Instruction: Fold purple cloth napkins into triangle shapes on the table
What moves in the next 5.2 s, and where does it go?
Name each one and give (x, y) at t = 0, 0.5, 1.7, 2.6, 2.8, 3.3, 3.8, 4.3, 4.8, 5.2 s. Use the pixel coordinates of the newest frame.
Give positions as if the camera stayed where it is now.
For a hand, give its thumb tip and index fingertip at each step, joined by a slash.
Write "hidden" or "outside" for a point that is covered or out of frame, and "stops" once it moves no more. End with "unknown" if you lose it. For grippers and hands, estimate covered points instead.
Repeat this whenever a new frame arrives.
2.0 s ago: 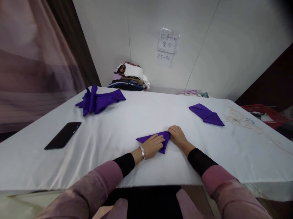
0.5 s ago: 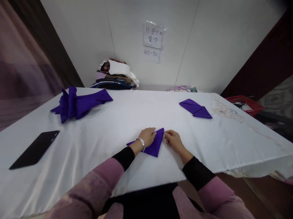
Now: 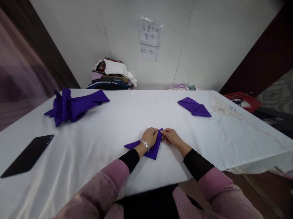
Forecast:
purple cloth napkin: (152, 147) (153, 147) (145, 146) (146, 148) stops
left hand: (157, 131)/(159, 132) (158, 132)/(160, 132) (163, 145)/(163, 136) (149, 150)/(148, 137) (139, 153)/(137, 139) (133, 153)/(130, 140) (133, 158)/(133, 144) (132, 157)/(132, 146) (120, 150)/(122, 145) (124, 144)/(127, 143)
right hand: (160, 131)/(162, 135) (160, 132)/(163, 135) (162, 132)/(162, 128) (150, 146)/(150, 131) stops

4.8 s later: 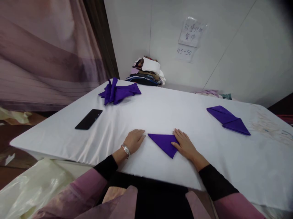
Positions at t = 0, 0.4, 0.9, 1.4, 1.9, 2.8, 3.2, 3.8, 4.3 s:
purple cloth napkin: (167, 142) (167, 142) (169, 143) (166, 139) (166, 138) (170, 137) (180, 134) (210, 113) (211, 116)
left hand: (145, 136)/(146, 132) (148, 132)/(150, 132) (161, 145)/(169, 142) (155, 137)/(162, 134) (161, 137)/(160, 134) (169, 133)/(169, 130) (178, 129)/(178, 126) (173, 126)/(177, 126) (174, 125)/(176, 126)
right hand: (172, 143)/(172, 131) (172, 143)/(172, 131) (172, 142)/(172, 131) (172, 146)/(173, 133) (172, 148)/(173, 135) (184, 133)/(181, 127) (186, 136)/(184, 133) (213, 115)/(212, 114) (214, 119)/(212, 116)

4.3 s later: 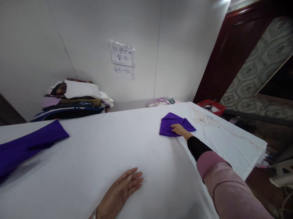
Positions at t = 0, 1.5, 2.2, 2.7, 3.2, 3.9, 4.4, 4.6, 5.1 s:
left hand: (131, 176)/(137, 170) (132, 176)/(138, 170) (132, 175)/(138, 170) (132, 176)/(138, 170) (132, 176)/(138, 170) (130, 181)/(131, 174) outside/(40, 216) outside outside
right hand: (172, 130)/(169, 128) (174, 136)/(172, 130) (173, 137)/(175, 132) (176, 138)/(178, 134) (172, 138)/(173, 131) (146, 178)/(142, 161) outside outside outside

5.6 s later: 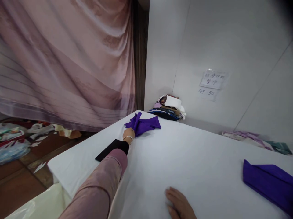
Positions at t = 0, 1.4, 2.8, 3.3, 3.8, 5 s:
purple cloth napkin: (136, 122) (180, 187) (175, 186) (179, 191) (178, 192) (180, 194)
left hand: (134, 130)/(134, 131) (159, 170)/(158, 165) (198, 205)/(196, 193) (184, 184)/(184, 190) (186, 183)/(186, 178) (184, 194)/(190, 191)
right hand: (171, 206)/(167, 194) (201, 188)/(203, 174) (186, 197)/(182, 192) (183, 202)/(181, 185) (198, 190)/(193, 186) (208, 202)/(198, 195)

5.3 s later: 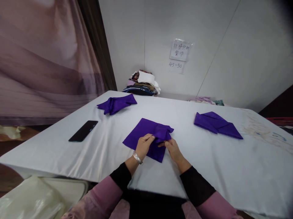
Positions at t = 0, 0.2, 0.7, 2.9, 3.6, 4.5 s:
purple cloth napkin: (148, 137) (148, 137) (158, 131) (158, 128) (157, 127) (162, 143)
left hand: (155, 136)/(157, 140) (159, 139)/(162, 140) (138, 117)/(138, 120) (122, 125)/(122, 125) (120, 126)/(124, 122) (124, 132)/(123, 132)

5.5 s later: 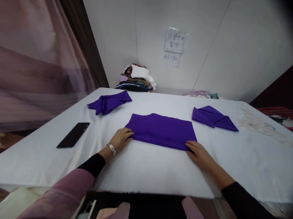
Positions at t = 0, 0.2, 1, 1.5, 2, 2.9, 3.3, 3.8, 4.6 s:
purple cloth napkin: (161, 131) (162, 130) (158, 127) (159, 127) (162, 124) (161, 127) (162, 126) (162, 115) (152, 130)
left hand: (133, 137)/(135, 134) (132, 135)/(135, 134) (144, 142)/(150, 133) (132, 112)/(136, 111) (145, 128)/(148, 124) (151, 130)/(152, 130) (154, 117)/(154, 118) (139, 103)/(138, 102) (115, 144)/(123, 143)
right hand: (188, 151)/(184, 144) (189, 150)/(184, 147) (194, 132)/(190, 129) (187, 127)/(185, 124) (189, 116)/(189, 119) (187, 124)/(186, 124) (180, 129)/(179, 129) (189, 104)/(186, 105) (192, 144)/(186, 143)

